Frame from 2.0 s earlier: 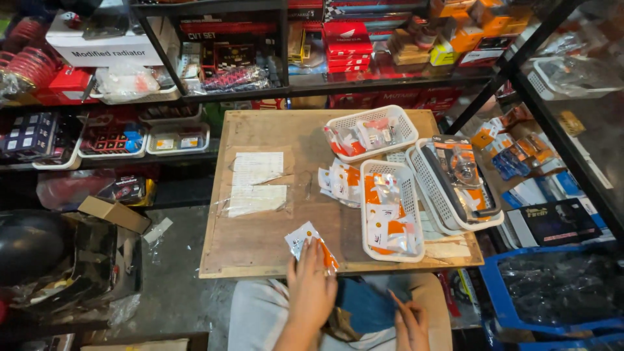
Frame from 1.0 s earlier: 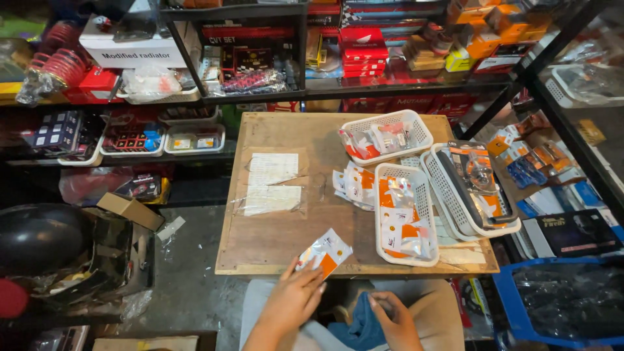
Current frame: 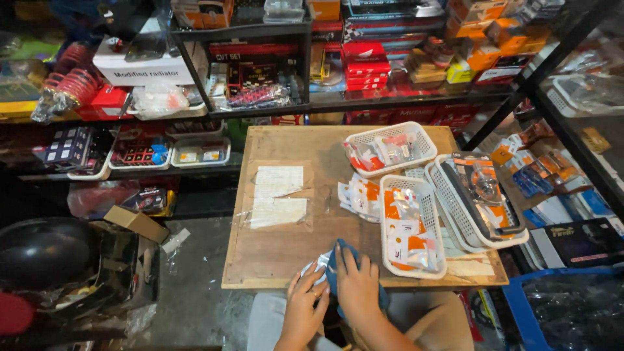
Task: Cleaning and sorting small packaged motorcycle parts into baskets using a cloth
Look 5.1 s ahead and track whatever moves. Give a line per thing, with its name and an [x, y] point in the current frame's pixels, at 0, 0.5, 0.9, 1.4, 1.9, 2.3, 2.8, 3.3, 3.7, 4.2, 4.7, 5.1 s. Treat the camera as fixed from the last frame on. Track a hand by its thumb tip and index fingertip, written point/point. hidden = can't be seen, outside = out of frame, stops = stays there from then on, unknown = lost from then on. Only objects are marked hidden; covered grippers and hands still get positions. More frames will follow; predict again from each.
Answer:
blue cloth: [343, 270] [339, 272] [337, 281] [335, 281] [341, 288] [360, 325] [341, 281] [334, 286] [338, 275] [367, 309] [343, 284] [344, 287]
left hand: [328, 293]/[330, 286] [326, 294]/[331, 281] [323, 293]/[329, 279] [321, 293]/[328, 279] [322, 297]/[328, 274] [314, 274]/[314, 269] [320, 282]/[321, 268] [319, 289]/[324, 266] [318, 288]/[323, 264] [318, 288]/[326, 267] stops
right hand: [339, 275]/[339, 246] [338, 269]/[337, 242] [337, 265]/[336, 255] [335, 268]/[338, 260] [343, 291]/[343, 274] [376, 318]/[377, 298] [344, 283]/[343, 258] [340, 292]/[336, 267] [343, 258]/[340, 240] [370, 298]/[364, 275] [347, 279]/[347, 256] [342, 286]/[349, 258]

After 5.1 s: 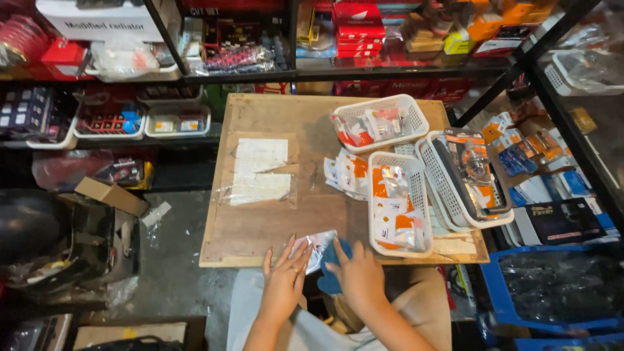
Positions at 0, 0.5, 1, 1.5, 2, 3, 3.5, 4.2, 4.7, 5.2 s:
small orange and white parts packet: [314, 251] [316, 251] [317, 247] [314, 250] [317, 252] [312, 237] [290, 242] stops
blue cloth: [332, 267] [335, 272] [332, 272] [328, 265] [331, 279] [355, 264] [368, 293] [360, 256] [356, 258] [351, 256]
left hand: [305, 271]/[315, 249] [305, 272]/[316, 251] [304, 268]/[313, 247] [304, 270]/[314, 248] [308, 269]/[315, 250] [312, 283]/[313, 250] [326, 282]/[314, 248] [312, 281]/[312, 249] stops
right hand: [330, 266]/[338, 238] [335, 278]/[340, 246] [329, 276]/[337, 245] [323, 280]/[337, 247] [341, 289]/[339, 260] [374, 272]/[377, 261] [386, 303]/[396, 290] [330, 260]/[322, 241] [330, 265]/[324, 247] [329, 264]/[323, 249]

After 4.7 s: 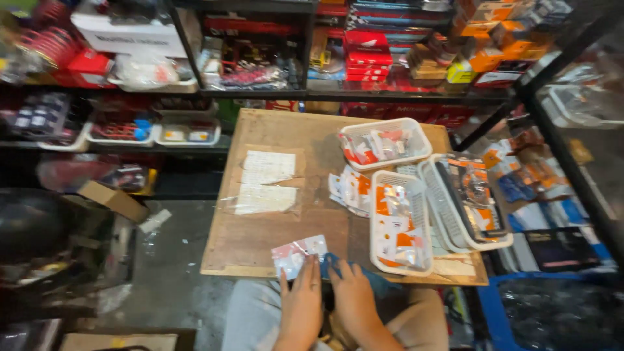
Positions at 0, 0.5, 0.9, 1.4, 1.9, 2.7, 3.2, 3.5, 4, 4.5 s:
small orange and white parts packet: [299, 256] [298, 256] [301, 255] [303, 256] [308, 245] [303, 240] [303, 242] [303, 239] [299, 234] [294, 236]
blue cloth: [361, 278] [356, 276] [353, 274] [350, 288] [354, 280] [346, 277] [349, 279] [351, 277] [362, 278] [378, 292]
left hand: [315, 294]/[313, 260] [317, 296]/[313, 260] [320, 292]/[315, 260] [319, 289]/[318, 265] [317, 272]/[312, 247] [319, 276]/[308, 242] [320, 288]/[316, 264] [315, 281]/[317, 262] [311, 281]/[312, 263] [304, 289]/[310, 267]
right hand: [334, 283]/[329, 265] [333, 282]/[328, 267] [338, 282]/[329, 264] [345, 276]/[329, 263] [344, 283]/[331, 271] [329, 268]/[325, 258] [328, 271]/[324, 257] [332, 272]/[324, 251] [325, 264]/[326, 250] [335, 270]/[337, 250]

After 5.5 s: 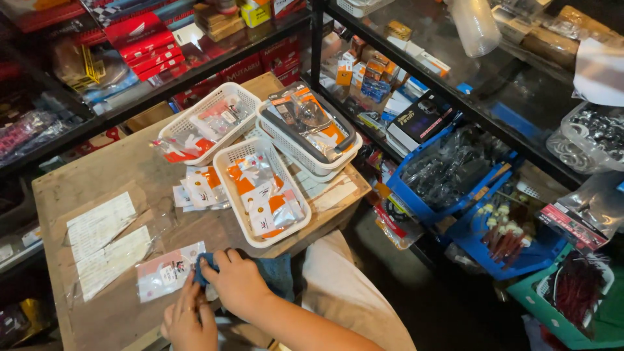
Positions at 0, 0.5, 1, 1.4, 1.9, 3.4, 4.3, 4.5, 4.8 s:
small orange and white parts packet: [172, 271] [169, 272] [169, 273] [180, 278] [184, 278] stops
blue cloth: [265, 275] [250, 293] [272, 315] [243, 297] [242, 305] [240, 297] [238, 300] stops
left hand: [204, 305]/[200, 286] [195, 303]/[172, 281] [217, 306]/[202, 277] [229, 320]/[214, 290] [225, 324]/[220, 302] [234, 340]/[226, 292] [235, 329]/[219, 289] stops
right hand: [213, 279]/[204, 261] [226, 293]/[208, 286] [290, 301]/[283, 298] [235, 284]/[208, 270] [237, 288]/[211, 279] [238, 275]/[228, 274] [229, 282]/[225, 278] [226, 282]/[221, 276] [227, 283]/[215, 272]

